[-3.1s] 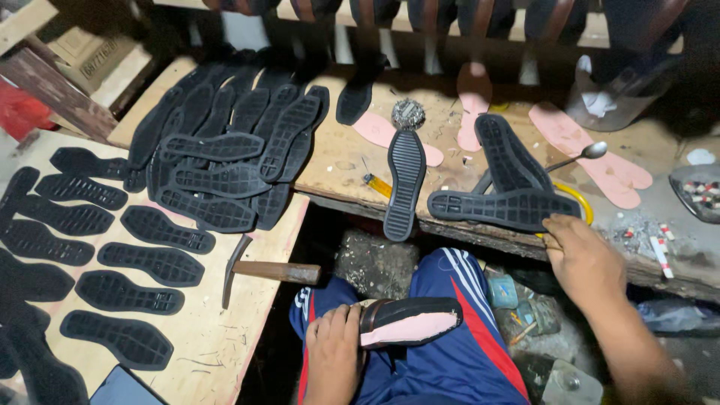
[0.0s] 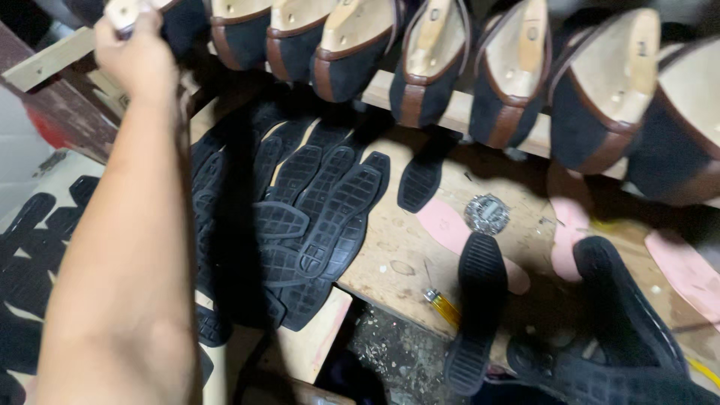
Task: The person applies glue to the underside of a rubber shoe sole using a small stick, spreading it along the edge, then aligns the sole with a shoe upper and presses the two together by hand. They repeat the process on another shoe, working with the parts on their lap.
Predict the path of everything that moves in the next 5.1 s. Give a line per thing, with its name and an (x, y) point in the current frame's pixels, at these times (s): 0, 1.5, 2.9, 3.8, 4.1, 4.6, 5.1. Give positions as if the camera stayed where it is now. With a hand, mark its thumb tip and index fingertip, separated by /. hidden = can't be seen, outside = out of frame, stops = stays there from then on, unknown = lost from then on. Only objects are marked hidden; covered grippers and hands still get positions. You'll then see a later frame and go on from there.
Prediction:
black rubber sole: (591, 373) (591, 373) (591, 373) (591, 373) (591, 373) outside outside

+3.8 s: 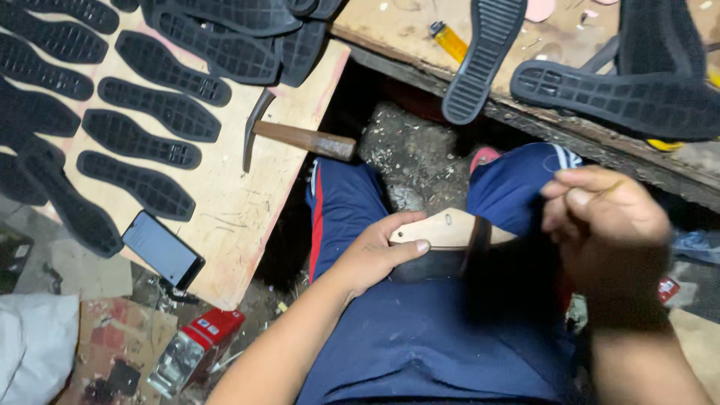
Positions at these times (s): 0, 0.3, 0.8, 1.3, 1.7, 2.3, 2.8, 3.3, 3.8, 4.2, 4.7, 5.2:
black shoe on a last with pink underside: (452, 245) (470, 240) (447, 229) (335, 189) (312, 206) (278, 205) (280, 226) (283, 225) (283, 214) (281, 213) (294, 197) (310, 189)
black rubber sole: (619, 97) (619, 97) (661, 102) (416, 192) (366, 199) (392, 190) (315, 210) (317, 211) (285, 197) (282, 196) (297, 174) (315, 166)
small yellowish stick: (611, 189) (570, 195) (514, 203) (467, 209) hidden hidden hidden hidden (368, 222) (364, 228) hidden hidden
left hand: (423, 243)/(429, 217) (443, 232)/(452, 238) (452, 224)/(458, 204) (339, 193)/(329, 148) (317, 217)/(303, 164) (261, 191)/(245, 155) (225, 197)/(257, 157) (263, 205)/(263, 162) (230, 180)/(219, 166) (296, 206)/(251, 185) (300, 186)/(278, 164) (339, 181)/(297, 161)
right hand: (586, 197)/(569, 188) (648, 151)/(628, 145) (678, 128)/(646, 124) (460, 215)/(446, 202) (369, 244)/(367, 229) (405, 207)/(412, 211) (349, 215)/(350, 216) (347, 215)/(362, 221) (348, 250)/(341, 186) (346, 246)/(342, 194) (372, 250)/(374, 185) (397, 242)/(397, 182)

